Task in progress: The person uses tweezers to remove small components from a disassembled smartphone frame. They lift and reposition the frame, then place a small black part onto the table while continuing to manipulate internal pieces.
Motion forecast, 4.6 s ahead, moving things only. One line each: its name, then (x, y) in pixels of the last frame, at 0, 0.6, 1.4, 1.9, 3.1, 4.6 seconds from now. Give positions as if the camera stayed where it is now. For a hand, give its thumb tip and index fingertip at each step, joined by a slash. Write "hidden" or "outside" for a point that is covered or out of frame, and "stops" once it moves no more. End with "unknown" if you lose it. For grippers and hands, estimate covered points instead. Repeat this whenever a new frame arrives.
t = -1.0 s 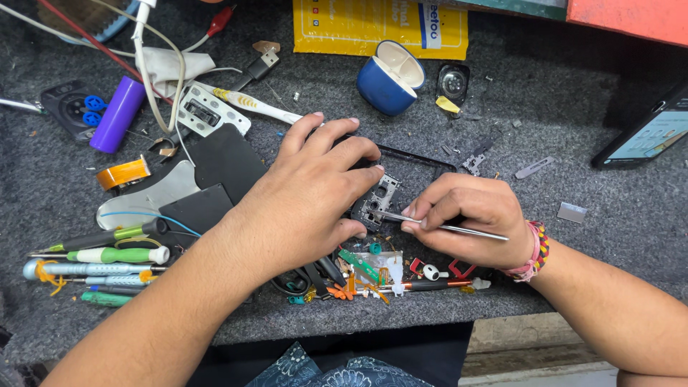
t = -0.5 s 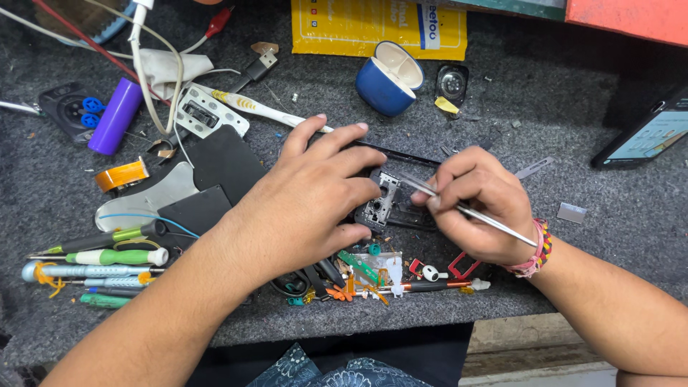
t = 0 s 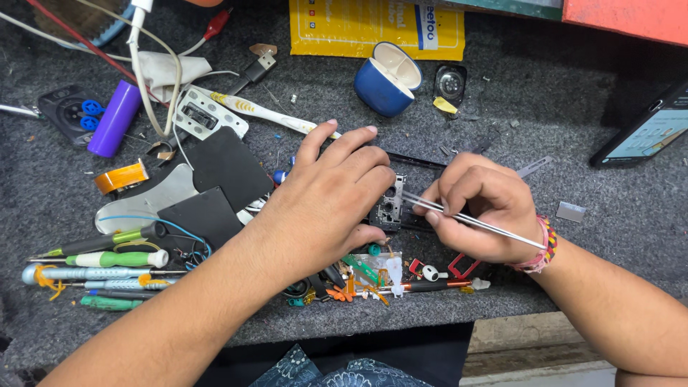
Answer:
metal tweezers: (473, 223) (463, 226) (463, 228) (454, 245) (473, 237) (465, 236)
left hand: (381, 244)/(390, 180) (381, 243)/(389, 182) (396, 244)/(411, 158) (403, 245)/(421, 147) (390, 242)/(412, 150) (388, 240)/(413, 150)
right hand: (432, 213)/(454, 213) (425, 230)/(438, 225) (418, 222)/(418, 205) (409, 223)/(412, 210) (428, 225)/(438, 220) (419, 235)/(435, 232)

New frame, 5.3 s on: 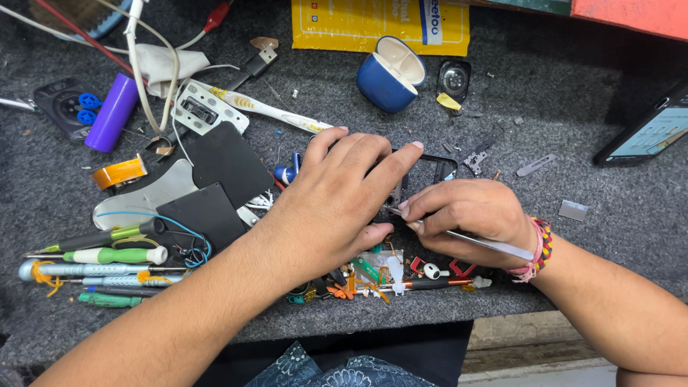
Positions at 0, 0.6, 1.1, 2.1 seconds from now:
metal tweezers: (460, 234) (463, 228) (463, 219) (462, 221)

